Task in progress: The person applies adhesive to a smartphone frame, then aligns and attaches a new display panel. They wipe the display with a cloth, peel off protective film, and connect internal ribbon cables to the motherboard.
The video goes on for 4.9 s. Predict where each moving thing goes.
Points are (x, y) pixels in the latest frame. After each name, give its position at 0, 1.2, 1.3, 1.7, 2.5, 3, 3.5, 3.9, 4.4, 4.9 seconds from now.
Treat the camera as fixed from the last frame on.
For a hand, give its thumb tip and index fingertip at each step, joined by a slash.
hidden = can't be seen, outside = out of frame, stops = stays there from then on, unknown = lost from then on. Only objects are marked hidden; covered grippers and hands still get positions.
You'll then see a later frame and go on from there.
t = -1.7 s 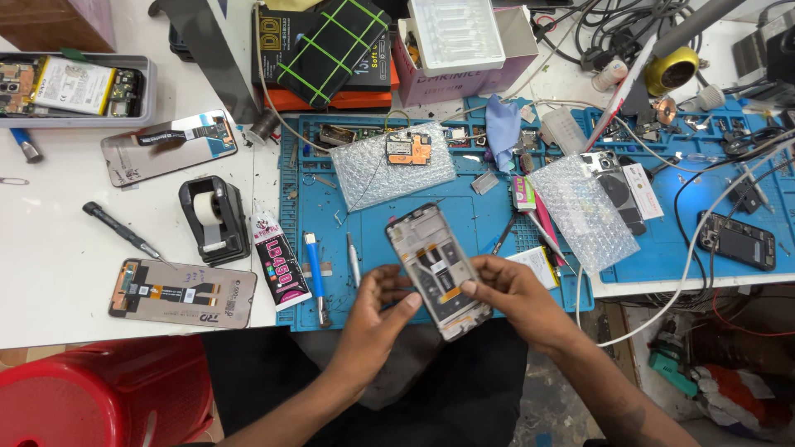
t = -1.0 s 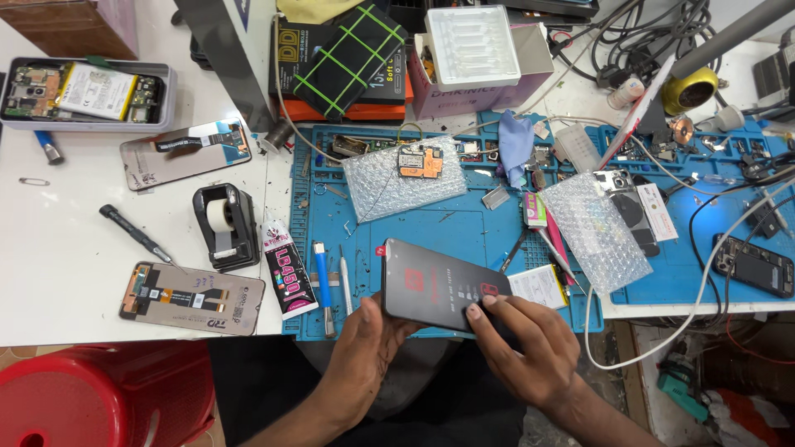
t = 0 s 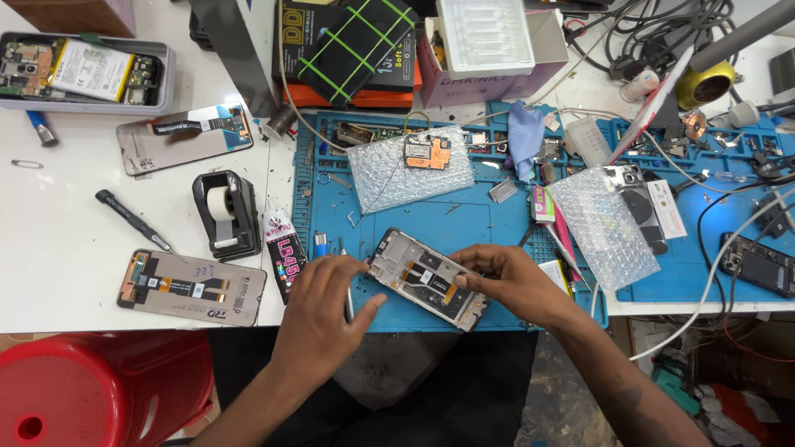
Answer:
motherboard with copper shield: (427, 151) (427, 151) (427, 151) (425, 154) (415, 261) (395, 350) (359, 332) (354, 322) (387, 318) (413, 266)
left hand: (380, 300)/(363, 267) (376, 312)/(357, 260) (370, 311)/(352, 262) (362, 307)/(343, 258) (419, 275)/(426, 251) (393, 346)/(404, 330) (356, 328)/(366, 318) (351, 323)/(358, 303) (385, 329)/(393, 307) (375, 269)/(369, 253)
right hand: (457, 280)/(445, 265) (449, 273)/(437, 239) (455, 227)/(450, 206) (436, 176)/(445, 137) (437, 288)/(437, 270) (429, 318)/(408, 307) (475, 291)/(465, 288) (497, 273)/(488, 274) (469, 293)/(456, 269) (432, 257)/(429, 250)

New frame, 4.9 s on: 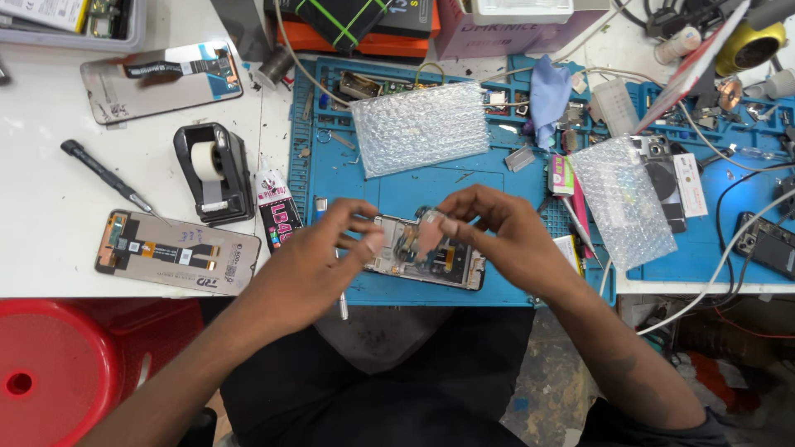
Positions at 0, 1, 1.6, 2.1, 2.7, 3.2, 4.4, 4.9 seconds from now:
motherboard with copper shield: (422, 237) (383, 231) (387, 238) stops
left hand: (381, 239)/(373, 220) (348, 283)/(353, 253) (357, 284)/(360, 257) (358, 287)/(361, 262) (364, 285)/(362, 263) (361, 281)/(362, 262) (391, 289)/(381, 232) (393, 287)/(383, 230)
right hand: (442, 227)/(437, 219) (401, 220)/(398, 210) (405, 229)/(404, 218) (408, 233)/(405, 224) (401, 235)/(400, 219) (400, 248)/(394, 222) (425, 247)/(411, 221) (429, 253)/(405, 226)

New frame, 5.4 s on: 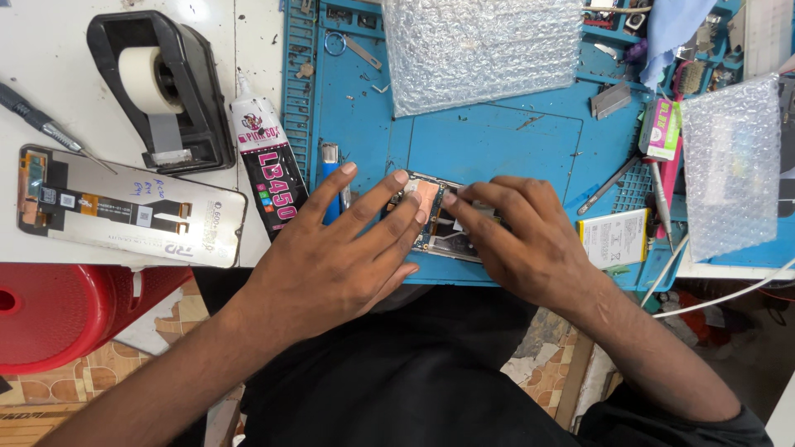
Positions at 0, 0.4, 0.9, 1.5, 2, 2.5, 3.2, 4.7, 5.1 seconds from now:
motherboard with copper shield: (421, 209) (419, 205) (421, 211) (421, 217) (416, 217) (415, 218) (402, 218) (416, 215) (413, 220)
left hand: (414, 273)/(411, 222) (403, 279)/(407, 209) (386, 284)/(379, 239) (414, 271)/(420, 189) (411, 267)/(414, 184) (408, 268)/(420, 176) (405, 271)/(406, 181) (416, 230)/(430, 191) (410, 227)/(416, 190)
right hand: (474, 229)/(448, 201) (433, 264)/(425, 232) (429, 264)/(421, 234) (476, 216)/(449, 216) (480, 206)/(448, 208) (468, 221)/(446, 209) (441, 252)/(443, 201) (439, 230)/(435, 210) (439, 228)/(435, 221)

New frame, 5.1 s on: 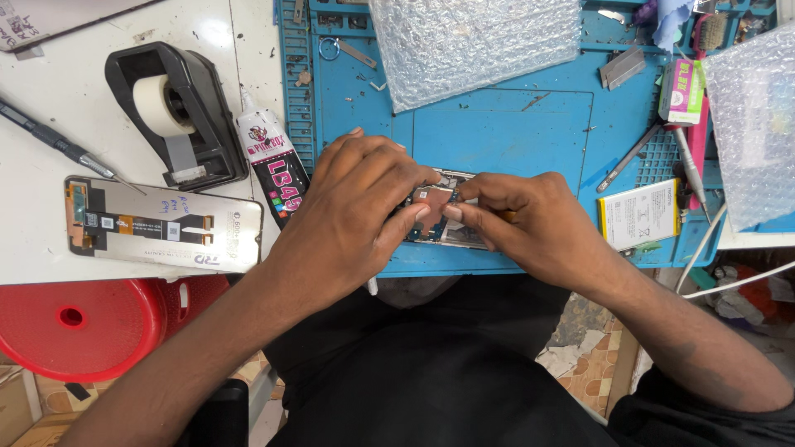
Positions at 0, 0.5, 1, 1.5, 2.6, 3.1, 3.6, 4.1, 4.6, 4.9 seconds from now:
left hand: (426, 217)/(428, 179) (413, 222)/(428, 173) (412, 223)/(420, 177) (412, 217)/(409, 191) (436, 288)/(419, 217) (450, 305)/(429, 227) (447, 309)/(427, 226) (456, 350)/(437, 278) (459, 330)/(443, 270) (442, 305)/(453, 270)
right hand: (456, 215)/(452, 209) (456, 221)/(467, 178) (451, 227)/(450, 178) (450, 240)/(441, 194) (490, 246)/(468, 214) (473, 253)/(461, 211) (485, 228)/(487, 173) (427, 218)/(442, 169) (428, 223)/(444, 187) (427, 229)/(444, 183)

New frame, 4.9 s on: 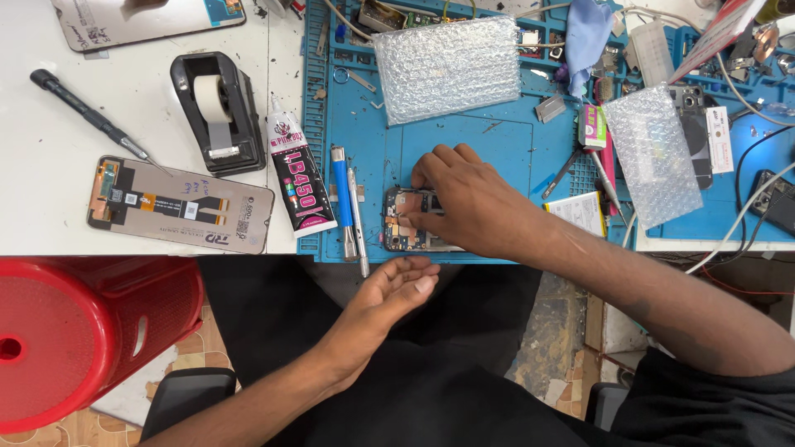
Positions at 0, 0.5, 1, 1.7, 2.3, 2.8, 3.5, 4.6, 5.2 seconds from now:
smartphone frame with display: (439, 221) (449, 231) (467, 242) (442, 303) stops
motherboard with copper shield: (405, 219) (410, 223) (450, 194) (444, 267) (443, 272) (447, 275) (447, 282) (444, 284) (444, 291)
left hand: (424, 281)/(429, 267) (425, 278)/(427, 266) (411, 263)/(410, 223) (432, 299)/(429, 272) (431, 305)/(426, 281) (429, 297)/(429, 272) (430, 311)/(419, 261) (424, 305)/(417, 267) (424, 311)/(415, 275)
right hand: (410, 221)/(423, 185) (408, 220)/(414, 197) (462, 192)/(454, 201) (457, 271)/(458, 274) (458, 282)/(449, 271) (457, 285)/(450, 273) (457, 291)/(451, 281) (451, 295)/(449, 284) (439, 316)/(442, 279)

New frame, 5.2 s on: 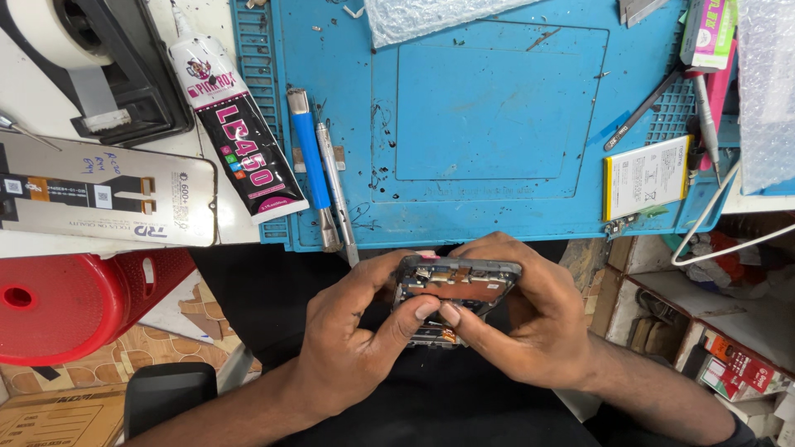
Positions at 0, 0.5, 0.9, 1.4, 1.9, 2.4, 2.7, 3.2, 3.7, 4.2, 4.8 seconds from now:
smartphone frame with display: (450, 298) (474, 326) (481, 359) (458, 321) (433, 299) (429, 299) (435, 297) (441, 312) (437, 303) (439, 304) (438, 312)
motherboard with copper shield: (457, 284) (457, 298) (458, 310) (458, 325) (434, 258) (433, 261) (444, 284) (442, 318) (446, 301) (444, 308) (443, 315)
left hand: (430, 310)/(421, 260) (440, 338)/(439, 286) (438, 360)/(438, 314) (439, 325)/(426, 304) (410, 290)/(406, 240) (429, 304)/(410, 238) (432, 315)/(407, 260) (435, 325)/(412, 287) (432, 324)/(411, 268) (431, 324)/(409, 277) (435, 329)/(410, 284)
right hand: (450, 314)/(454, 270) (456, 342)/(477, 301) (453, 363)/(480, 321) (450, 337)/(465, 299) (466, 292)/(456, 244) (466, 298)/(456, 248) (461, 318)/(458, 267) (463, 330)/(463, 283) (455, 320)/(459, 282) (457, 324)/(459, 280) (452, 331)/(455, 290)

